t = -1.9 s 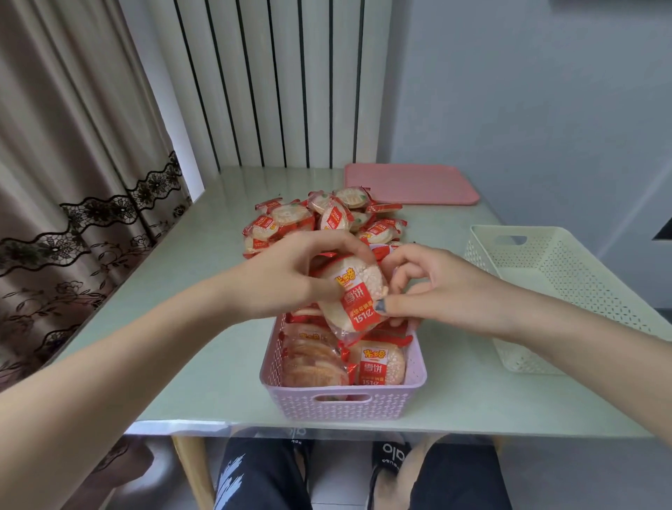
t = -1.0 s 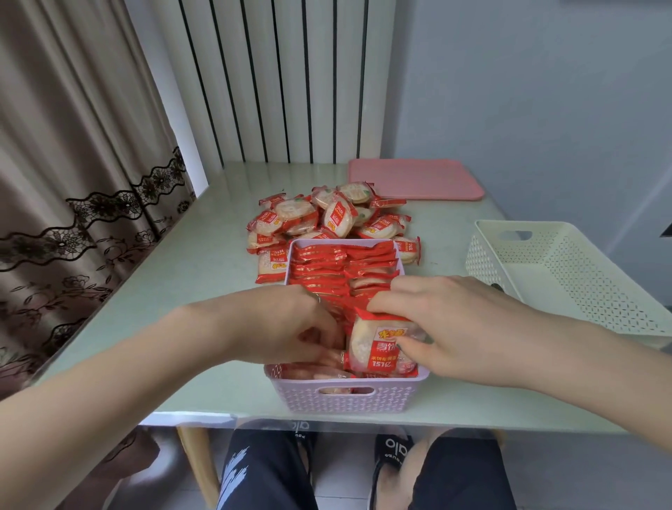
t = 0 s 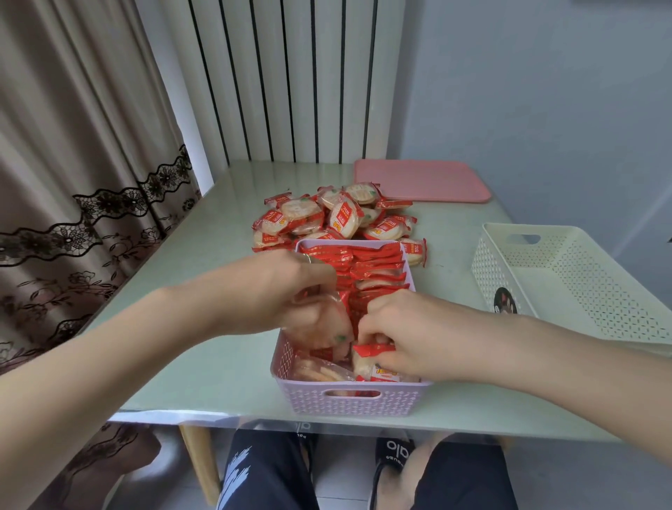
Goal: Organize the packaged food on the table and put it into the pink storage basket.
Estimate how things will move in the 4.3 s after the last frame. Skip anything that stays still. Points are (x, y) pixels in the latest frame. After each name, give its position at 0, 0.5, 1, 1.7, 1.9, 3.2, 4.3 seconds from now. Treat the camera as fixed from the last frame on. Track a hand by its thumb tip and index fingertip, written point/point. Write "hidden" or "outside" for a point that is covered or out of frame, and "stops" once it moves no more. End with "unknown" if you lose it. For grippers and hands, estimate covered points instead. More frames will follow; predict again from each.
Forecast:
rice cracker packet: (320, 322) (336, 267) (347, 284) (323, 331) (324, 336) hidden (321, 336)
rice cracker packet: (320, 370) (320, 370) (320, 370) (320, 370) (320, 370) (321, 346) (320, 282)
left hand: (322, 306)/(322, 299) (360, 273)/(343, 265) (334, 274)/(329, 252) (312, 329)/(318, 310) (307, 339)/(310, 318) (329, 354)/(321, 331) (321, 264)/(320, 249)
right hand: (369, 351)/(360, 345) (352, 234)/(327, 262) (365, 286)/(348, 227) (326, 326)/(309, 307) (322, 331)/(309, 316) (331, 297)/(333, 313) (346, 305)/(335, 279)

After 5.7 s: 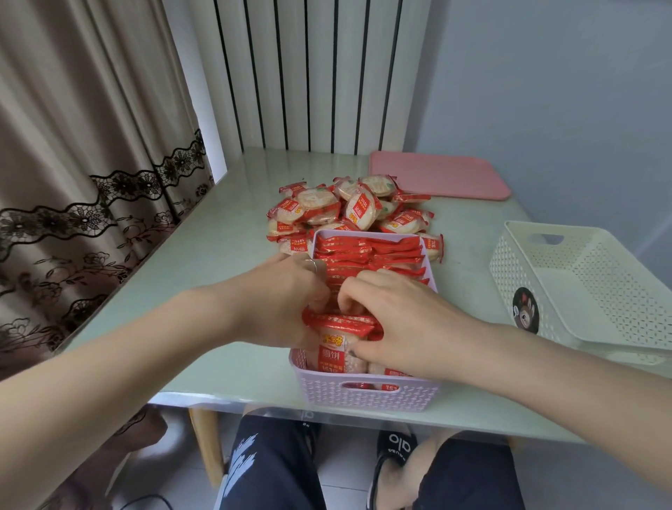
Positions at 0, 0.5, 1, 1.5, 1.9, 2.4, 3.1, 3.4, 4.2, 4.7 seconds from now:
rice cracker packet: (318, 203) (318, 203) (318, 203) (319, 200) (324, 201) (343, 237) (334, 311) (344, 342) (343, 357) (342, 363)
rice cracker packet: (362, 207) (362, 207) (362, 207) (359, 208) (375, 186) (408, 226) (436, 311) (413, 337) (398, 355) (391, 362)
left hand: (318, 340)/(309, 319) (357, 360)/(335, 292) (357, 282)/(335, 248) (303, 221)/(306, 190) (314, 183)/(307, 183) (328, 228)/(335, 205) (322, 313)/(353, 281) (337, 340)/(359, 310) (337, 363)/(325, 348) (359, 354)/(328, 321)
right hand: (347, 341)/(341, 313) (350, 355)/(359, 306) (372, 263)/(370, 243) (362, 205)/(369, 186) (385, 189)/(397, 156) (411, 225)/(396, 219) (439, 330)/(427, 243) (418, 345)/(404, 310) (402, 357)/(412, 378) (392, 388)/(379, 357)

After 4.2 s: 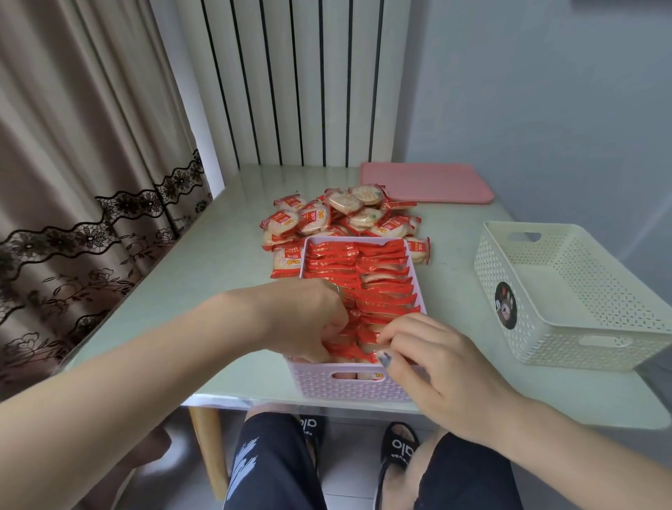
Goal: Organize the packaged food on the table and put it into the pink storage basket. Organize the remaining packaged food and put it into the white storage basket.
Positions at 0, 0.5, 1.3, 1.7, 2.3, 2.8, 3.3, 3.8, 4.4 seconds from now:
pink storage basket: (357, 322) (357, 322) (357, 322) (357, 321) (194, 292) (190, 295) stops
white storage basket: (570, 295) (570, 295) (570, 295) (570, 295) (570, 295) (570, 295) (570, 295) (478, 291) (388, 329)
rice cracker packet: (383, 347) (378, 354) (397, 354) (397, 354) hidden hidden hidden hidden hidden
left hand: (327, 356)/(315, 342) (345, 344)/(318, 318) (343, 268)/(334, 243) (305, 267)/(296, 270) (144, 247)/(143, 254) (231, 207)/(218, 206) (496, 254)/(466, 256) (458, 243)/(455, 254) (355, 282)/(354, 288)
right hand: (383, 344)/(395, 365) (376, 374)/(365, 349) (352, 266)/(357, 244) (392, 253)/(398, 247) (242, 226)/(259, 228) (295, 206)/(301, 205) (555, 239)/(569, 237) (545, 229)/(568, 219) (460, 241)/(471, 248)

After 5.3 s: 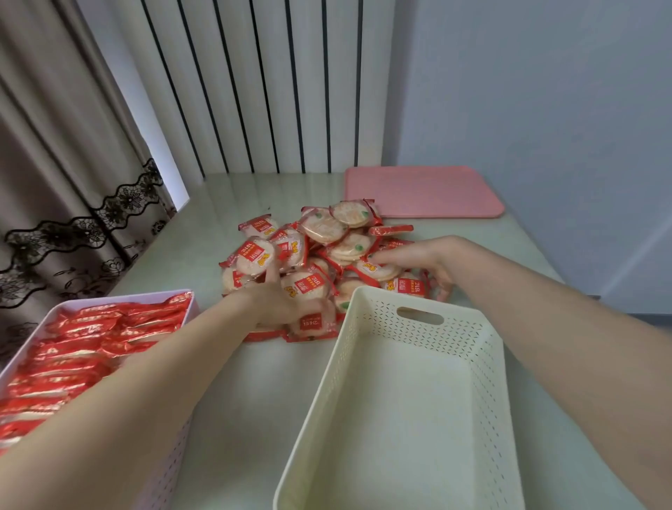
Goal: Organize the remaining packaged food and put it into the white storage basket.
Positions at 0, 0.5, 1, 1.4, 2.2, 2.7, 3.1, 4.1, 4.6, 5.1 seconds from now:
bunch of rice cracker packets: (341, 282) (339, 279) (328, 270) (328, 248) (400, 421) (395, 447) stops
bunch of rice cracker packets: hidden hidden hidden hidden (300, 269) (300, 269) (302, 263) (319, 287) stops
bunch of rice cracker packets: hidden hidden hidden hidden (369, 255) (369, 255) (364, 250) (339, 249) (345, 244) (349, 244)
left hand: (338, 301)/(290, 283) (337, 314)/(298, 269) (338, 304)/(308, 251) (334, 273)/(314, 225) outside/(384, 407) (317, 262)/(271, 235) (325, 261)/(272, 230) (342, 275)/(310, 262) (343, 280)/(323, 245) (343, 282)/(330, 250)
right hand: (366, 259)/(387, 282) (360, 263)/(377, 265) (325, 237)/(318, 261) (337, 210)/(328, 226) (452, 405)/(429, 340) (404, 244)/(417, 216) (353, 221)/(369, 236) (319, 247)/(346, 236) (324, 224)/(341, 234) (338, 238)/(338, 242)

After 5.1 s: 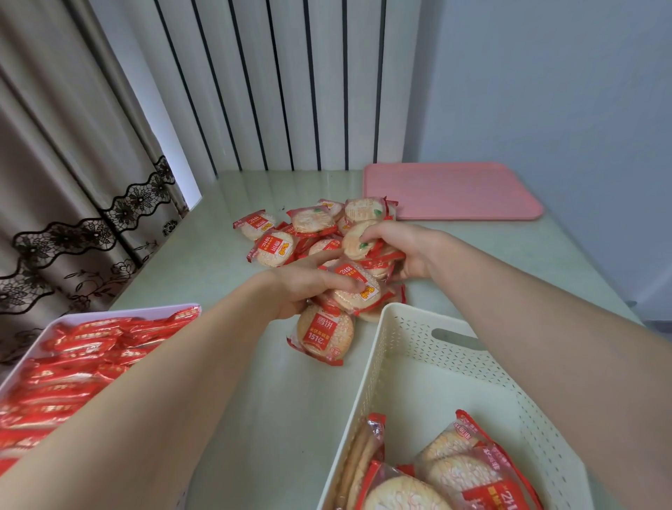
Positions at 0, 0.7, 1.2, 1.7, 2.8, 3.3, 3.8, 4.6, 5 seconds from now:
bunch of rice cracker packets: (338, 305) (324, 287) (399, 398) (427, 474) hidden hidden hidden hidden hidden
bunch of rice cracker packets: (371, 250) (433, 218) (520, 462) outside (545, 498) stops
rice cracker packet: hidden hidden hidden (481, 451) (477, 342) (436, 360) (468, 385) (445, 370) (425, 356)
rice cracker packet: hidden hidden hidden hidden (419, 398) (419, 418) (410, 382) (527, 322) (519, 341)
left hand: (366, 296)/(350, 257) (344, 262)/(333, 243) (468, 382)/(432, 294) (485, 417)/(445, 414) (436, 402)/(416, 352) (448, 415)/(411, 369) (430, 362)/(421, 321) (449, 345)/(454, 324) (411, 329)/(420, 307)
right hand: (359, 244)/(359, 248) (440, 209)/(429, 203) (520, 469)/(497, 358) (523, 489)/(495, 428) (494, 313)/(504, 288) (412, 311)/(421, 319) (478, 313)/(460, 300) (544, 306)/(537, 283) (536, 343)/(494, 299)

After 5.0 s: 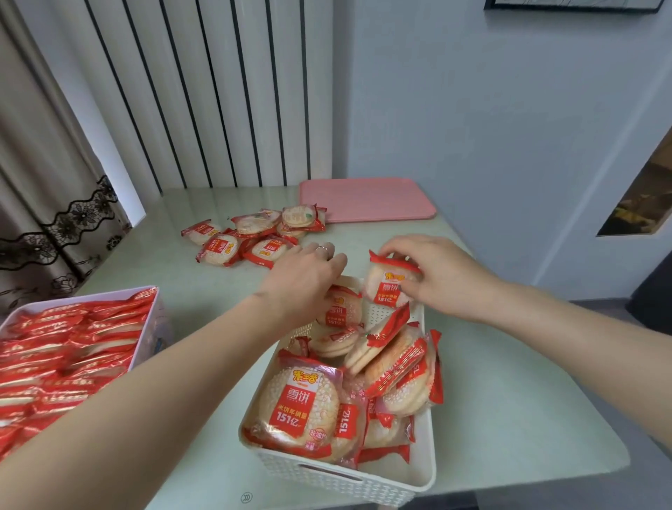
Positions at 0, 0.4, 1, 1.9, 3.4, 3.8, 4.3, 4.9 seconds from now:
rice cracker packet: (392, 282) (385, 305) (372, 299) hidden hidden hidden hidden hidden
rice cracker packet: (334, 341) (333, 339) (340, 322) (327, 303) (326, 314) (317, 313) (309, 325) (309, 325)
rice cracker packet: (376, 339) (376, 339) (364, 340) (392, 301) (374, 309) (370, 316) (364, 326) (364, 322)
rice cracker packet: (396, 361) (396, 361) (396, 361) (396, 361) (396, 361) (352, 357) (352, 291) (303, 296)
left hand: (328, 288)/(333, 272) (346, 324)/(345, 308) (339, 314)/(370, 301) (311, 296)/(323, 290) (314, 321)/(323, 274) (298, 310)/(302, 275) (322, 269)/(312, 255) (312, 272)/(311, 257)
right hand: (403, 283)/(376, 257) (412, 297)/(381, 276) (371, 323)/(374, 332) (400, 289)/(395, 282) (372, 319)/(376, 290) (351, 345)/(332, 329) (361, 291)/(360, 290) (372, 311)/(368, 284)

